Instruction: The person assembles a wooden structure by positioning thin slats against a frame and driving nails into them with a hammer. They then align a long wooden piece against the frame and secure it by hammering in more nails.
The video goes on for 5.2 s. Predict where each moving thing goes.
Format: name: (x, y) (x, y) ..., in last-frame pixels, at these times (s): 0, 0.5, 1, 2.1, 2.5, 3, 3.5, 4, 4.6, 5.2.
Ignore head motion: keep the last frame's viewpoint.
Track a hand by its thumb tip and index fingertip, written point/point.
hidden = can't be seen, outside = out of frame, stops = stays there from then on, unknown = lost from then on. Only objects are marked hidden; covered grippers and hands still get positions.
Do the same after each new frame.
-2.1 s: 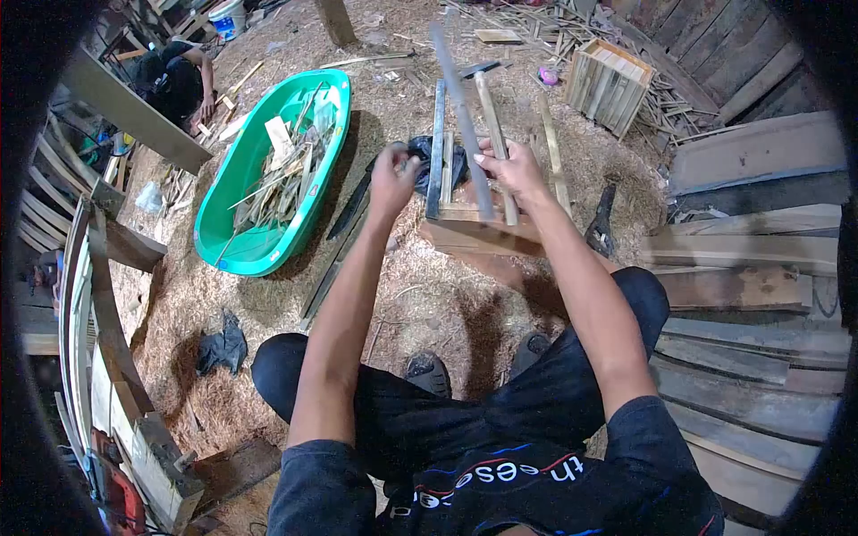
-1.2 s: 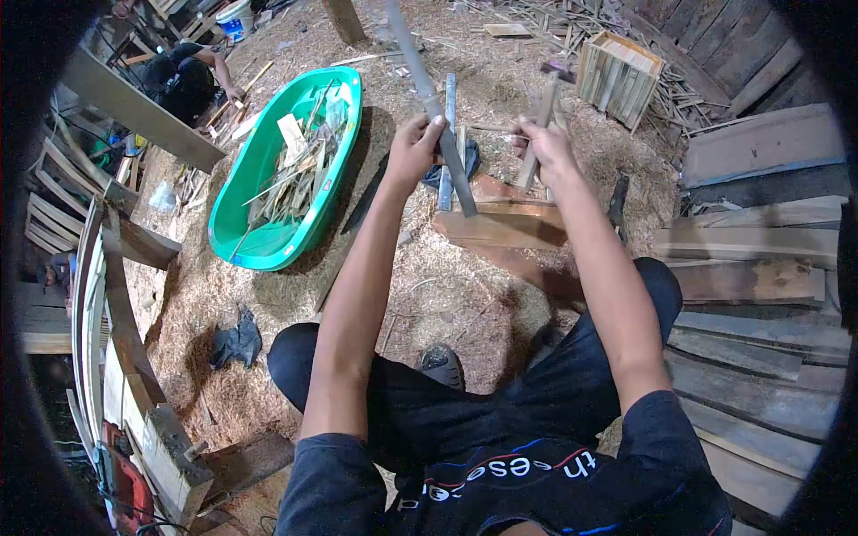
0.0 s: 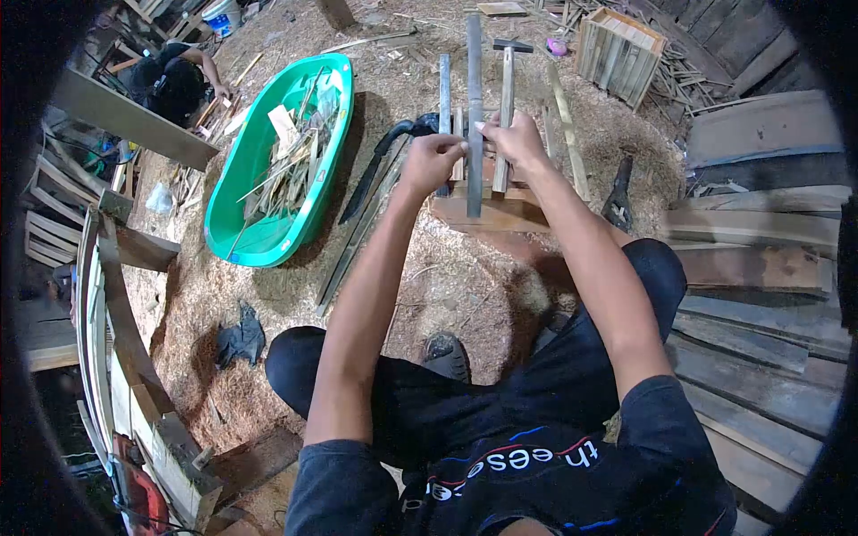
wooden-handled hammer: (507, 105) (502, 111) (486, 108) (488, 128) (489, 126) (489, 123) stops
left hand: (464, 146)/(460, 143) (447, 183)/(455, 181) (465, 196)/(460, 189) (464, 196)/(460, 190) (465, 196)/(461, 184) (470, 196)/(463, 182) (470, 196)/(462, 183) (469, 197)/(459, 184) (467, 194)/(460, 185) (447, 181)/(458, 175)
right hand: (477, 127)/(490, 122) (478, 127)/(486, 125) (469, 128)/(477, 125) (466, 145)/(471, 147) stops

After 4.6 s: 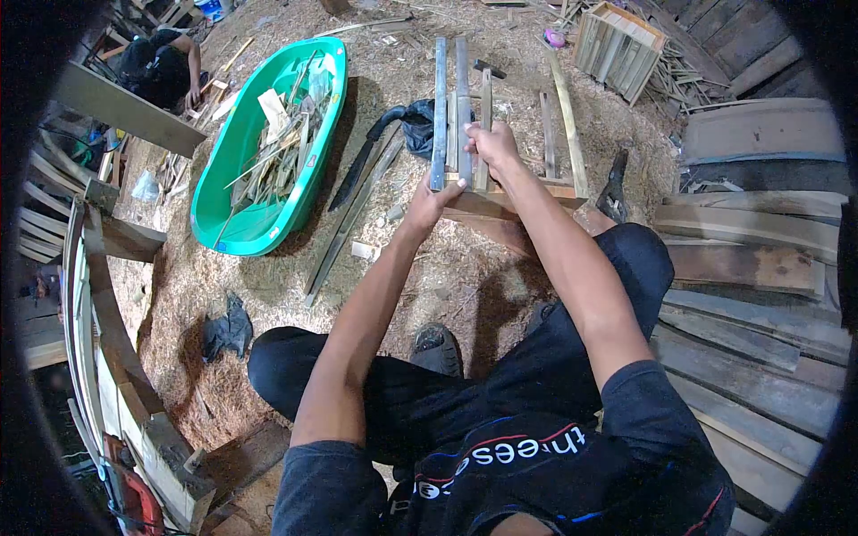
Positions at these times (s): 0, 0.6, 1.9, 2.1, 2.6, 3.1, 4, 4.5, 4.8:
wooden-handled hammer: (487, 113) (482, 108) (479, 111) (479, 111) (500, 104) (512, 104) (572, 126) (547, 144) (544, 142)
grey bamboo slat: (464, 113) (465, 113) (460, 111) (459, 111) (481, 99) (489, 94) (554, 100) (529, 119) (525, 118)
wooden frame with slats: (511, 194) (510, 194) (511, 193) (510, 193) (507, 188) (507, 188) (526, 110) stops
left hand: (465, 182)/(457, 172) (445, 167)/(455, 162) (458, 178)/(452, 163) (459, 178)/(452, 159) (442, 160)/(450, 161) (445, 132)/(464, 146) (477, 70)/(491, 79) (475, 101)/(477, 97) (454, 157)/(456, 156)
right hand: (466, 126)/(468, 130) (464, 125)/(467, 127) (459, 124)/(463, 128) (459, 125)/(462, 128) (480, 110)/(474, 112) (492, 123)/(508, 125) (552, 137)/(561, 145) (543, 159)/(550, 161) (536, 166)/(544, 161)

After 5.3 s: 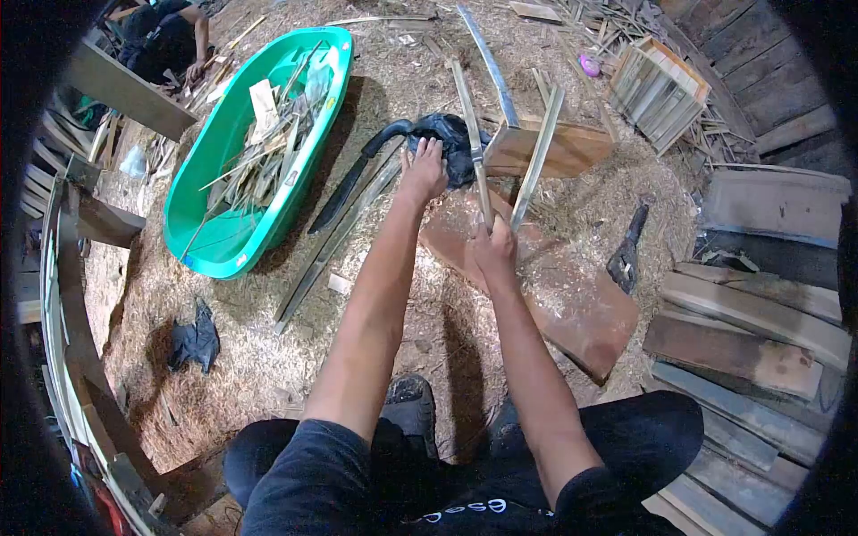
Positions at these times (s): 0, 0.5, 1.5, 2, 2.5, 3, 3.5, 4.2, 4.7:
wooden-handled hammer: (483, 190) (448, 159) (455, 167) (481, 191) (474, 229) (463, 259) (471, 260) stops
left hand: (440, 164)/(438, 142) (437, 187)/(434, 179) (424, 166)/(420, 161) (449, 206)/(452, 205) (459, 236)/(458, 231) (453, 242)/(451, 232) stops
right hand: (480, 222)/(485, 218) (448, 181)/(448, 176) (456, 190)/(458, 178) (463, 206)/(465, 204) (471, 256)/(481, 242) (462, 287)/(472, 270) (467, 291)/(475, 276) (472, 291)/(479, 274) (475, 289)/(482, 273)

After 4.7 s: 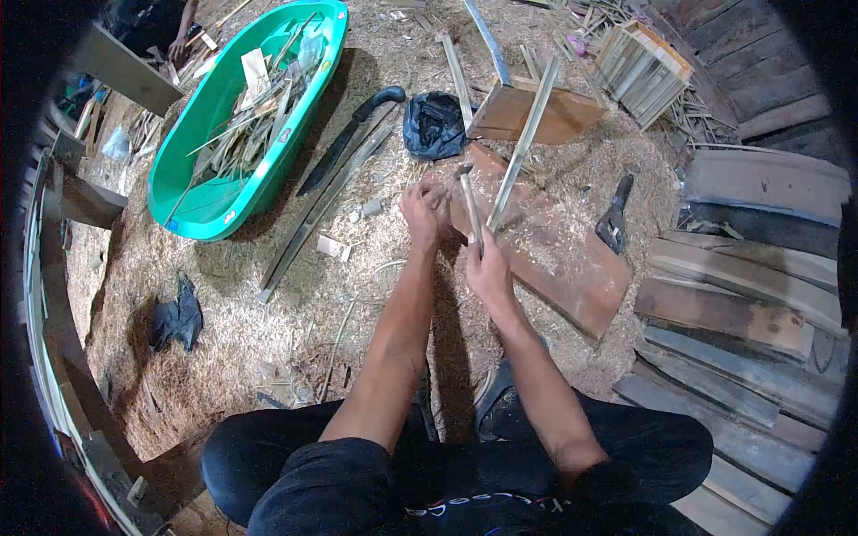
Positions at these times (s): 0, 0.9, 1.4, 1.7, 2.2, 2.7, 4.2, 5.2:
wooden-handled hammer: (472, 209) (463, 212) (465, 212) (467, 207) (463, 212) (461, 210) (512, 170) (605, 91)
grey bamboo slat: (524, 143) (524, 143) (524, 143) (524, 143) (524, 143) (524, 143) (524, 143) (615, 62)
left hand: (449, 197)/(444, 189) (448, 199)/(441, 192) (448, 195)/(444, 189) (449, 198)/(444, 190) (446, 195)/(442, 189) (447, 195)/(443, 191) (445, 190)/(441, 186) (515, 57)/(514, 65)
right hand: (472, 238)/(478, 224) (470, 241)/(475, 223) (467, 244)/(477, 227) (470, 245)/(480, 224) (469, 254)/(476, 235) (468, 252)/(477, 231) (494, 202)/(497, 216) (587, 93)/(586, 102)

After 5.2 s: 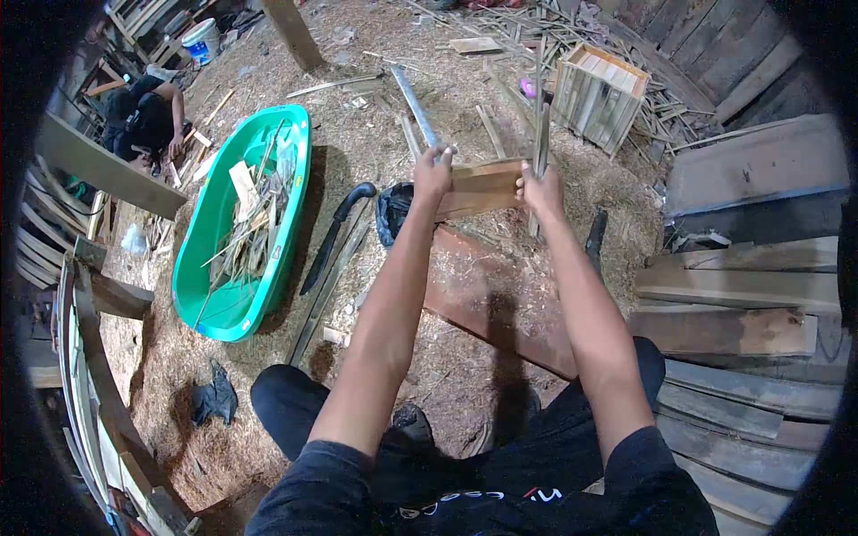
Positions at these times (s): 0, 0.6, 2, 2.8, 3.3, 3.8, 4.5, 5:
wooden-handled hammer: (542, 154) (555, 143) (460, 189) (448, 183) stops
grey bamboo slat: (539, 127) (548, 142) (445, 224) (438, 223) (438, 222) (437, 221) (436, 228) (435, 228)
wooden frame with slats: (480, 181) (486, 217) (488, 284) stops
left hand: (447, 150)/(450, 155) (437, 163)/(446, 169) (403, 253)/(415, 252) (413, 273)/(415, 264) (416, 277)/(414, 267) (423, 279)/(421, 267) (436, 284)/(432, 272) (438, 287)/(432, 276)
right hand: (523, 164)/(526, 171) (529, 139)/(527, 143) (441, 204)/(446, 207) (435, 201)/(435, 204) stops

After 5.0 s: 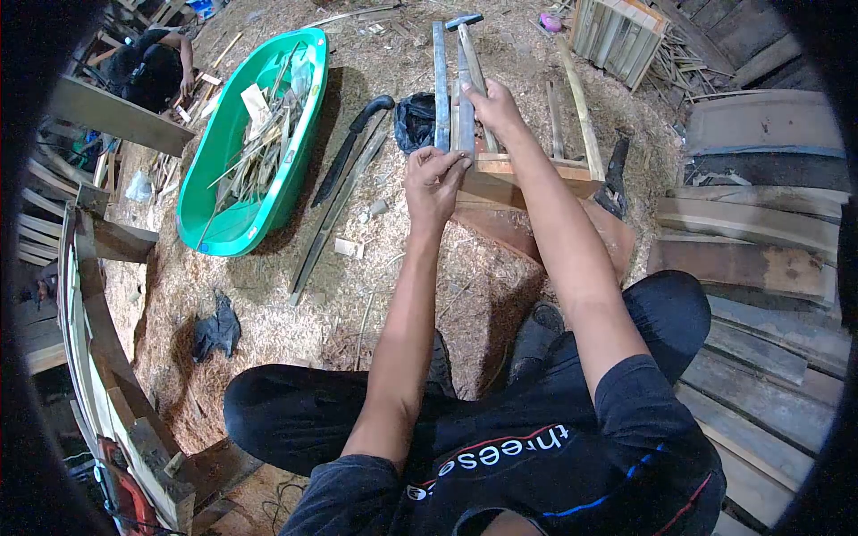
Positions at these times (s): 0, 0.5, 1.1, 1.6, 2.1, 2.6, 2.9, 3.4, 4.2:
wooden-handled hammer: (475, 72) (473, 73) (514, 65) (504, 141) (496, 182) (500, 184) stops
grey bamboo slat: (465, 100) (465, 101) (459, 80) stops
right hand: (461, 85)/(460, 91) (460, 86)/(460, 93) (500, 77)/(500, 84) (521, 192)/(519, 184) (522, 242)/(529, 222) (523, 250)/(529, 228) stops

